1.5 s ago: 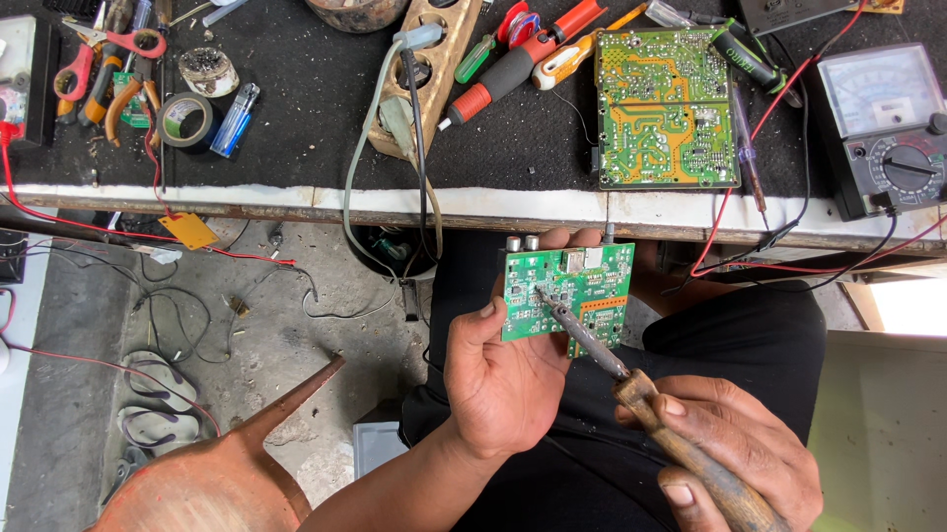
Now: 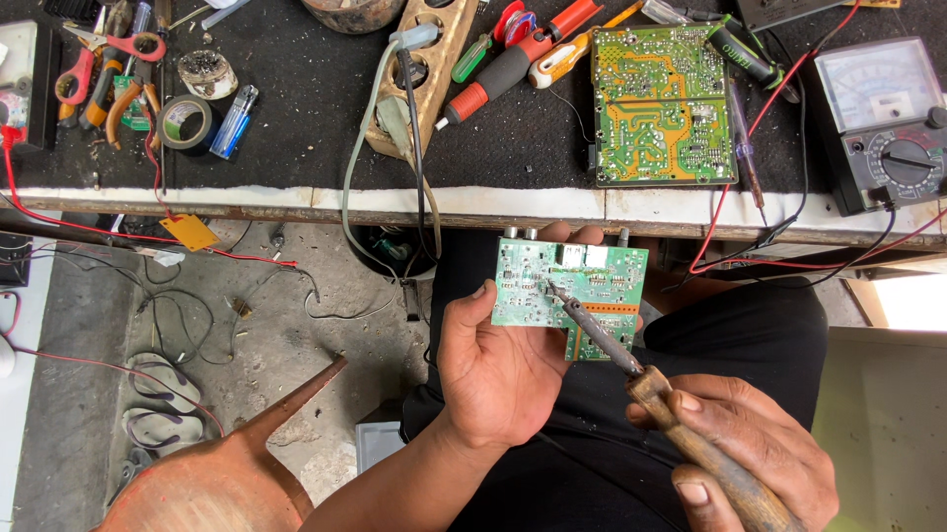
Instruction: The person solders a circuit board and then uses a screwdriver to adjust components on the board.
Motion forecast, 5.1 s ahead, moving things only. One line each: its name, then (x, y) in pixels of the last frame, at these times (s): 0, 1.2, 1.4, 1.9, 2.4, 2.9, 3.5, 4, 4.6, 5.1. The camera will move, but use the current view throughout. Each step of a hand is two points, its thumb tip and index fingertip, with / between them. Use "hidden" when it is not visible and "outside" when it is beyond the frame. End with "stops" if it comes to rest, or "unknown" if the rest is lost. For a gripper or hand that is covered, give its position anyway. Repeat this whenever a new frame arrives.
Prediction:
small green circuit board: (573, 288) (576, 292) (577, 292) (577, 292) (575, 292) (572, 289) (579, 291) (579, 292) (574, 289) (596, 310)
wooden-handled soldering iron: (669, 412) (660, 409) (660, 407) (660, 407) (658, 410) (667, 406) (659, 404) (659, 403) (664, 413) (713, 271)
left hand: (493, 285)/(566, 227) (503, 301)/(569, 234) (504, 299)/(569, 233) (503, 301)/(572, 235) (503, 301)/(569, 235) (497, 288)/(567, 228) (503, 295)/(573, 234) (506, 297)/(573, 234) (501, 293)/(570, 233) (505, 269)/(608, 296)
right hand: (686, 471)/(682, 398) (674, 470)/(670, 396) (675, 471)/(671, 393) (677, 469)/(672, 395) (675, 470)/(670, 397) (684, 467)/(680, 394) (675, 464)/(667, 390) (675, 465)/(667, 392) (685, 487)/(674, 405) (635, 353)/(712, 284)

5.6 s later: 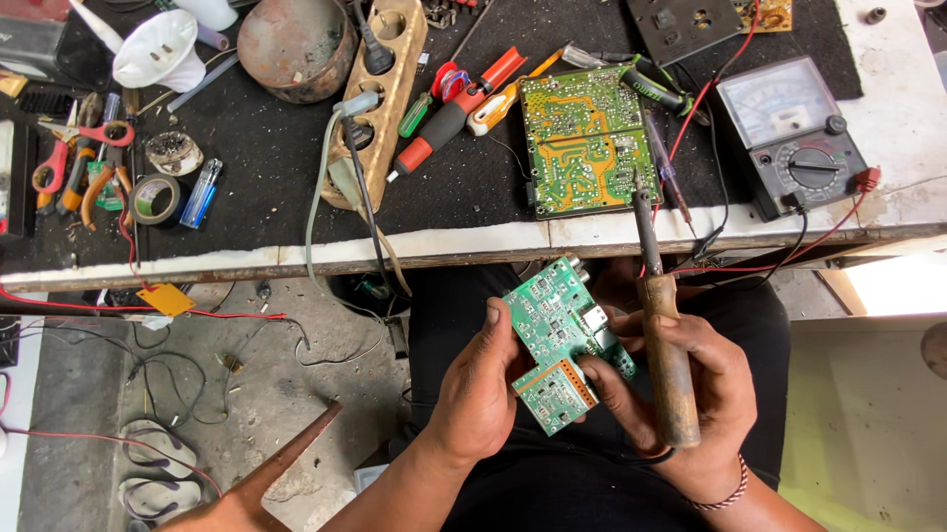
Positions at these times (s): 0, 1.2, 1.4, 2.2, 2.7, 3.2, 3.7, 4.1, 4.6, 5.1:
small green circuit board: (565, 337) (593, 344) (599, 342) (608, 344) (591, 337) (505, 194) (518, 174) stops
wooden-handled soldering iron: (661, 307) (687, 272) (691, 275) (691, 278) (697, 278) (809, 127) (601, 92) (589, 111) (589, 118) (587, 119)
left hand: (496, 311)/(551, 300) (580, 350)/(589, 338) (586, 353)/(591, 345) (595, 372)/(596, 337) (580, 358)/(583, 307) (491, 179)/(509, 165) (512, 161)/(517, 164) stops
right hand: (589, 373)/(663, 331) (623, 337)/(691, 290) (622, 339)/(697, 290) (624, 349)/(699, 290) (626, 345)/(708, 301) (763, 205)/(832, 138) (557, 162)/(591, 108) (556, 166)/(581, 129) (556, 173)/(580, 137) (554, 170)/(577, 139)

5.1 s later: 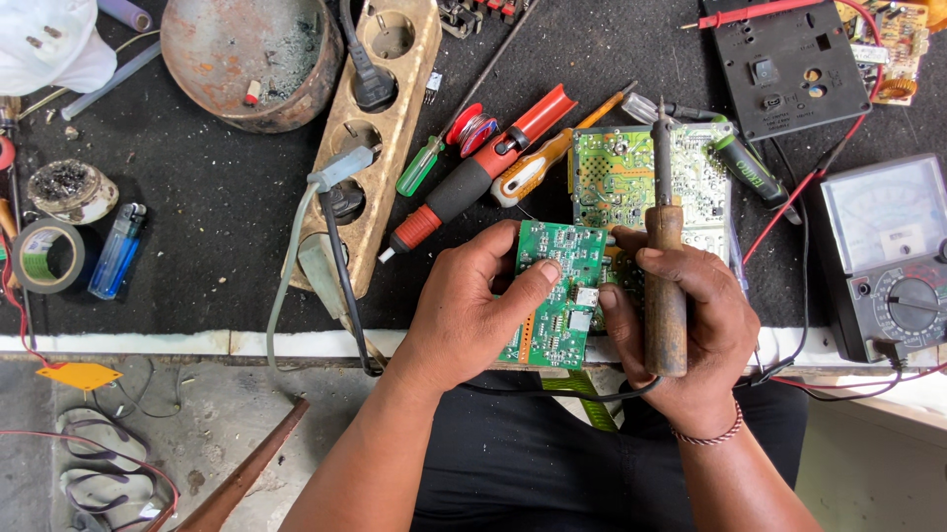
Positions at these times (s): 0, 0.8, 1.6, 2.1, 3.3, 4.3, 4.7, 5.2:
small green circuit board: (555, 293) (554, 316) outside outside (543, 492) outside (530, 466) (602, 525)
wooden-handled soldering iron: (664, 236) (697, 267) (724, 503) outside outside outside outside (755, 496)
left hand: (555, 265)/(556, 265) (550, 298)/(560, 266) outside/(580, 511) outside/(589, 518) outside/(507, 446) outside (447, 491)/(479, 431) (531, 527)/(551, 483)
right hand: (606, 288)/(648, 265) (627, 311)/(678, 283) outside outside outside outside outside outside/(764, 524)

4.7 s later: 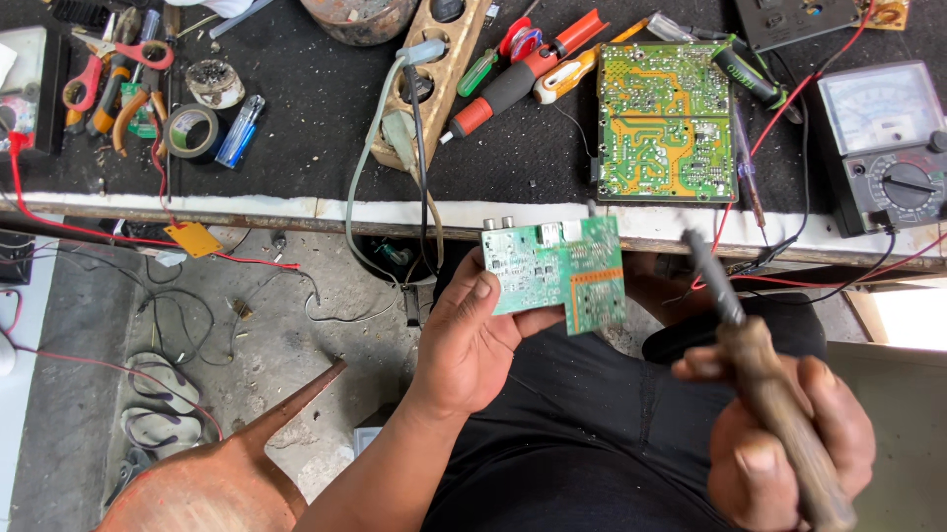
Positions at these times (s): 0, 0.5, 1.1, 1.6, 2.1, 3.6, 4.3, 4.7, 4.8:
small green circuit board: (558, 270) (618, 339) (618, 345) (621, 341) (616, 337) (576, 155) (591, 156) (596, 142) (595, 141)
wooden-handled soldering iron: (758, 369) (751, 304) (765, 322) (761, 310) (750, 302) (870, 141) (709, 86) (719, 91) (718, 93)
left hand: (490, 281)/(517, 249) (556, 333)/(575, 310) (566, 335)/(567, 323) (569, 335)/(579, 319) (567, 337)/(577, 316) (566, 125)/(567, 70) (586, 127)/(600, 98) (566, 132)/(572, 91) (558, 148)/(568, 92)
right hand: (762, 455)/(828, 373) (655, 380)/(758, 324) (650, 387)/(763, 353) (653, 377)/(765, 339) (652, 373)/(756, 330) (863, 181)/(907, 150) (614, 194)/(682, 125) (616, 181)/(692, 119) (614, 178)/(686, 123)

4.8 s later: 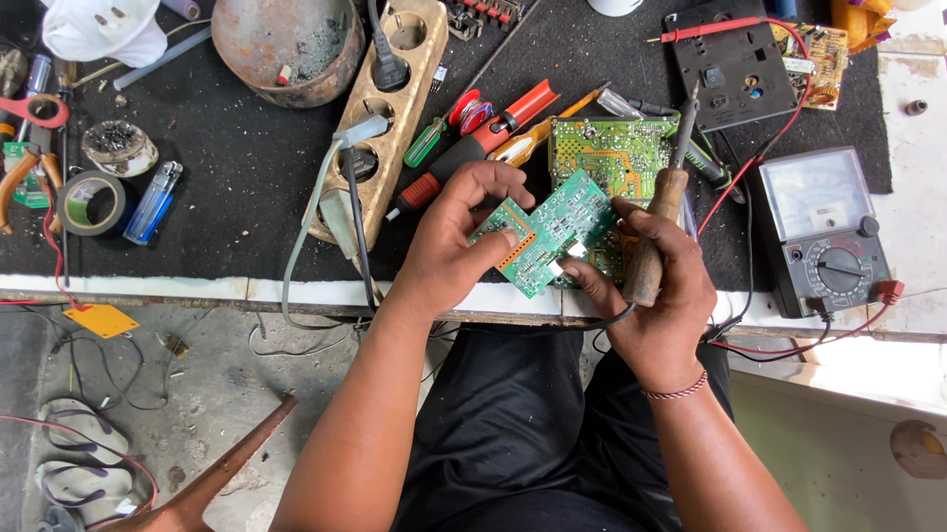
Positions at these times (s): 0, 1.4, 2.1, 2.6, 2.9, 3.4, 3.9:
small green circuit board: (547, 232) (555, 219) (555, 212) stops
left hand: (511, 238)/(519, 181) (531, 270)/(486, 128) (539, 268)/(515, 160) (542, 265)/(519, 154) stops
right hand: (567, 266)/(638, 221) (573, 259)/(635, 225) (586, 260)/(632, 232) (589, 262)/(633, 235) (591, 260)/(633, 234) (593, 260)/(634, 236) (606, 250)/(632, 233)

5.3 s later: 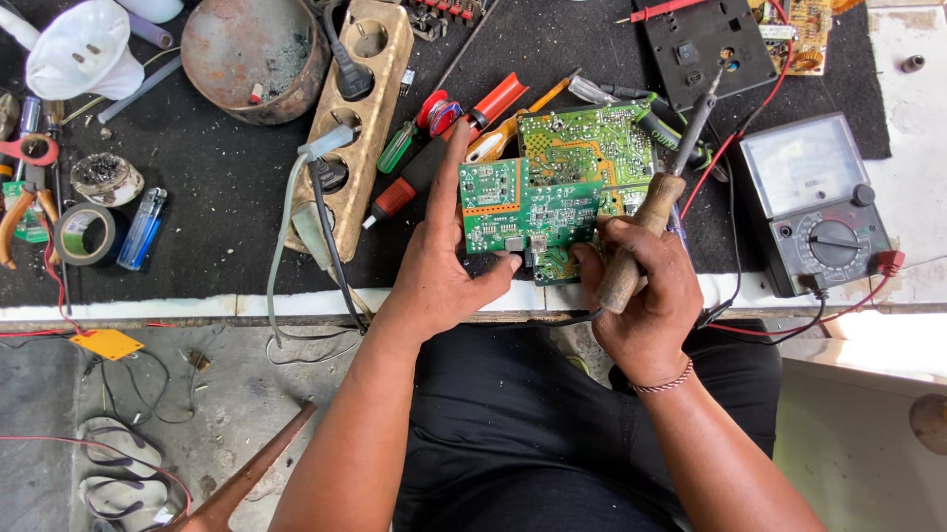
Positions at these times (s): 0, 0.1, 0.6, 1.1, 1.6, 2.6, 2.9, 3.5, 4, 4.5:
small green circuit board: (530, 210) (530, 212) (520, 244) (514, 225) (520, 219) (527, 241) (557, 277) (615, 260) (647, 219) (556, 219)
wooden-handled soldering iron: (661, 194) (666, 195) (668, 200) (671, 204) (686, 202) (628, 196) (378, 144) (191, 99) (203, 83) (203, 83)
left hand: (512, 260)/(463, 131) (527, 265)/(458, 132) (533, 259)/(509, 204) (516, 235)/(485, 197) (503, 228)/(477, 155) (572, 323)/(527, 287) (390, 270)/(358, 258) (175, 119)/(156, 148) (207, 119)/(103, 86) (535, 238)/(527, 188)
right hand: (581, 249)/(615, 231) (581, 250)/(618, 232) (570, 267)/(632, 253) (587, 250)/(628, 232) (588, 262)/(628, 231) (564, 294)/(561, 253) (540, 329)/(648, 203) (594, 313)/(743, 181) (615, 273)/(758, 134) (551, 316)/(606, 172)

